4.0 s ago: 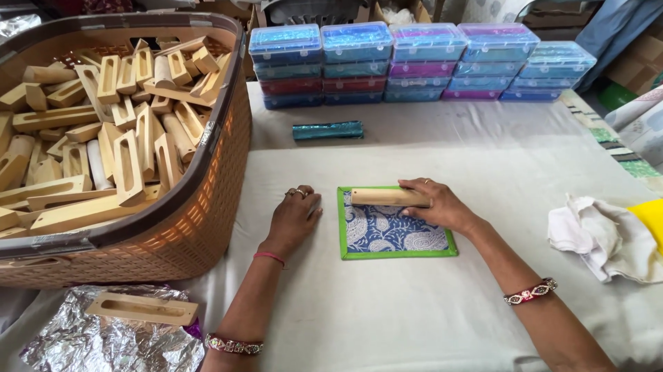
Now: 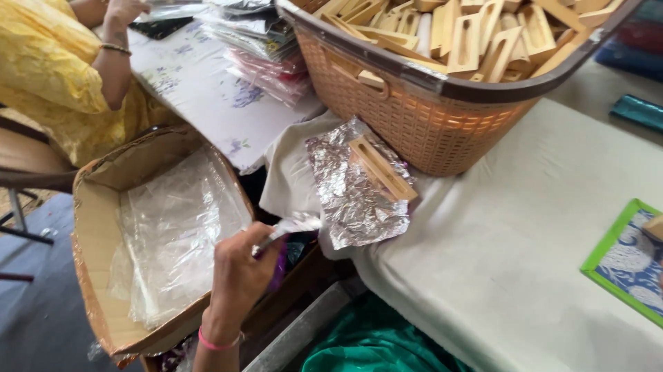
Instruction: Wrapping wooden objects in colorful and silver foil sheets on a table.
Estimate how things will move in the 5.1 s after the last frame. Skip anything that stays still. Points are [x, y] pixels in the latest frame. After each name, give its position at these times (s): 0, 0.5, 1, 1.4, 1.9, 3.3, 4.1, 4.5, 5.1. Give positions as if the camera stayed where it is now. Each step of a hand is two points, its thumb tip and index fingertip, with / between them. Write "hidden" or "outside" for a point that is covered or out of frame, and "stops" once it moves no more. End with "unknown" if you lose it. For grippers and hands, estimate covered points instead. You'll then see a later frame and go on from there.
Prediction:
rounded wooden block: [655, 228] [655, 228] [655, 228] [655, 228] [655, 228] [655, 228] outside outside outside
purple and silver foil sheet: [285, 243] [560, 310] [618, 342] [598, 331] [610, 311] [661, 324] [600, 229] [570, 254] [567, 277]
left hand: [281, 238]/[278, 240] [635, 278]/[597, 284] [650, 247]/[628, 250] [622, 176]/[605, 184] outside/[619, 276] outside [605, 187]/[610, 188] [589, 179]/[590, 183] [618, 223]/[611, 230]

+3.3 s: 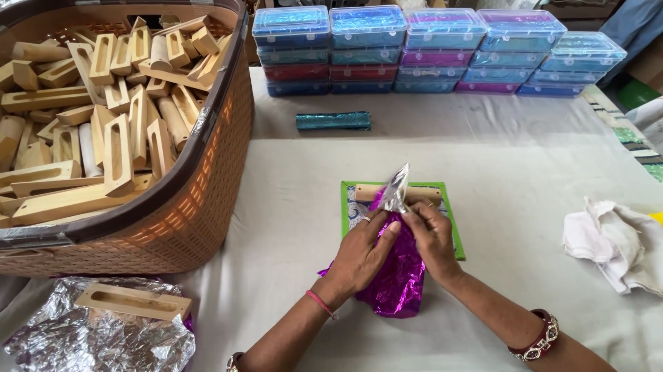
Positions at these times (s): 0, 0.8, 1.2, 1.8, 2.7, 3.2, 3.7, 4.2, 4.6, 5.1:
rounded wooden block: [404, 193] [404, 196] [400, 195] [425, 186] [484, 178] stops
purple and silver foil sheet: [392, 256] [338, 210] [338, 238] [347, 256] [351, 273] [354, 276] [393, 264] [400, 270] [397, 278] [388, 268]
left hand: [395, 225]/[391, 210] [318, 182]/[325, 178] [309, 181]/[314, 182] [343, 200]/[346, 204] [359, 211]/[362, 215] [366, 216]/[370, 222] [360, 208]/[360, 214] [365, 212]/[365, 201] [376, 229]/[376, 220] [350, 206]/[348, 208]
right hand: [409, 214]/[400, 220] [413, 195]/[417, 179] [406, 211]/[408, 185] [432, 203]/[431, 180] [438, 185]/[433, 173] [402, 210]/[390, 191] [411, 200]/[413, 175] [408, 205]/[407, 180] [407, 206]/[403, 185] [406, 206]/[404, 185]

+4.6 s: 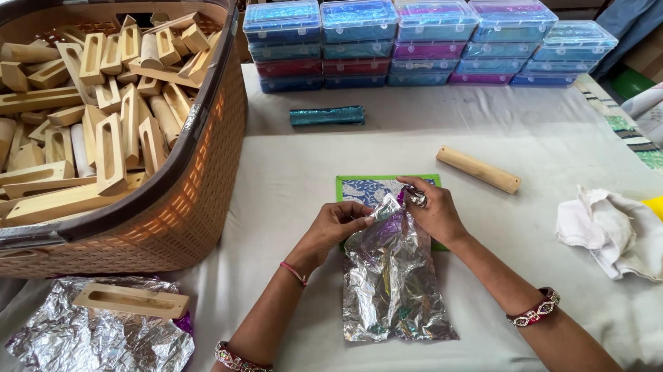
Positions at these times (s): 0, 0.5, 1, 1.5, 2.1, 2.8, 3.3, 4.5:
purple and silver foil sheet: [394, 271] [384, 261] [389, 263] [387, 263] [388, 265] [397, 269] [393, 263] [393, 257]
left hand: [371, 222]/[372, 214] [345, 200]/[343, 202] [353, 200]/[347, 207] [348, 198]/[349, 202] [345, 204]/[346, 200] [403, 253]/[406, 232] [402, 246]/[390, 209] [400, 231]/[375, 191]
right hand: [402, 199]/[398, 178] [401, 199]/[399, 178] [399, 203]/[398, 185] [402, 199]/[402, 194] [407, 195]/[405, 187] [406, 197]/[403, 187] [406, 191]/[406, 180] [385, 221]/[382, 189]

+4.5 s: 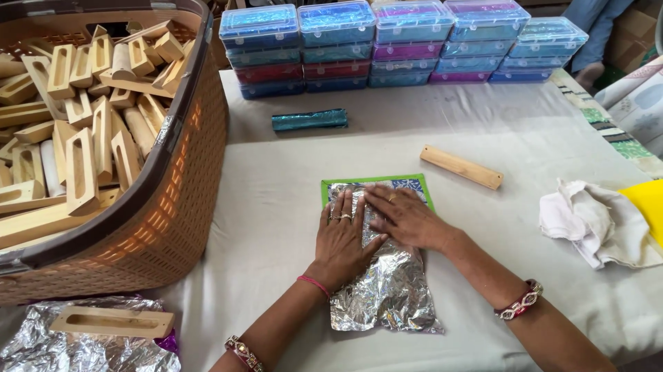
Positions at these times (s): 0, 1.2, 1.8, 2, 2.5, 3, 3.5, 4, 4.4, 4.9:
rounded wooden block: [461, 166] [461, 166] [459, 164] [460, 164] [460, 163] [460, 163] [405, 163] [364, 200] stops
left hand: [386, 233]/[361, 194] [380, 228]/[358, 195] [379, 230]/[359, 198] [379, 229]/[359, 198] [380, 229]/[360, 198] [380, 228]/[360, 197] [382, 229]/[361, 197] [371, 231]/[333, 190] [356, 230]/[315, 184] [348, 214]/[346, 186]
right hand: [372, 225]/[368, 192] [419, 240]/[419, 219] [460, 176]/[465, 158] [463, 176]/[466, 159] [463, 172]/[468, 156] [463, 176]/[468, 157] [418, 182]/[419, 162] [382, 215]/[376, 193] stops

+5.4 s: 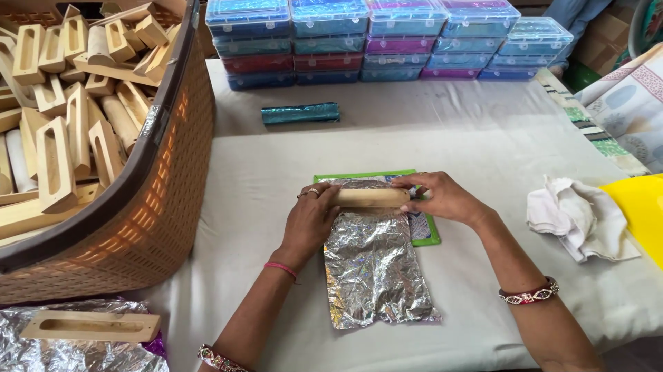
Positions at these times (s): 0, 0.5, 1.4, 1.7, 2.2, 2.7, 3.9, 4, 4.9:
rounded wooden block: [371, 197] [370, 198] [369, 199] [370, 200] [370, 203] [366, 209] [368, 209] [369, 209] [372, 214]
left hand: [338, 209]/[337, 186] [338, 211]/[337, 187] [335, 214]/[337, 191] [333, 215]/[337, 190] [332, 215]/[339, 192] [347, 229]/[329, 168] [344, 202]/[329, 197] [355, 209]/[344, 183] [341, 222]/[350, 205]
right hand: [402, 213]/[389, 183] [400, 208]/[392, 186] [393, 183]/[393, 171] [392, 185]/[392, 182] [396, 201]/[393, 193] [396, 214]/[392, 195] [396, 215]/[400, 202] [397, 215]/[401, 202] [394, 201]/[391, 190]

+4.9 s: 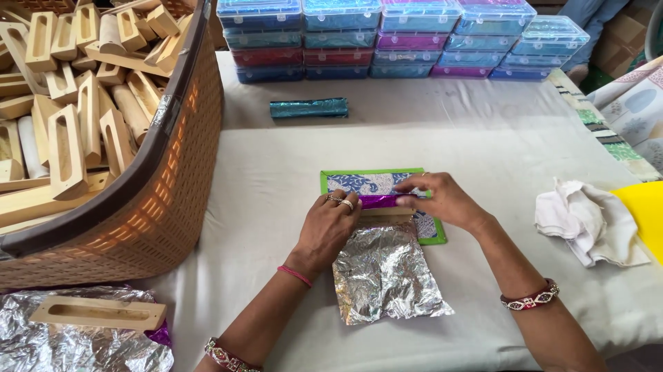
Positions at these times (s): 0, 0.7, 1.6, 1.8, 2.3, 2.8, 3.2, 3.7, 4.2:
purple and silver foil sheet: [383, 260] [382, 256] [379, 256] [378, 254] [382, 248] [379, 249] [379, 251] [374, 246] [373, 246]
left hand: [346, 218]/[355, 202] [344, 202]/[332, 196] [340, 220]/[338, 199] [334, 221]/[330, 192] [345, 219]/[345, 194] [344, 220]/[345, 197] [352, 223]/[347, 191] [345, 220]/[345, 198] [348, 223]/[344, 204]
right hand: [400, 199]/[397, 188] [393, 214]/[393, 195] [389, 215]/[389, 195] [389, 215]/[390, 195] [389, 219]/[390, 194] [389, 212]/[388, 194] [386, 220]/[388, 199] [384, 222]/[388, 198] [382, 222]/[379, 198]

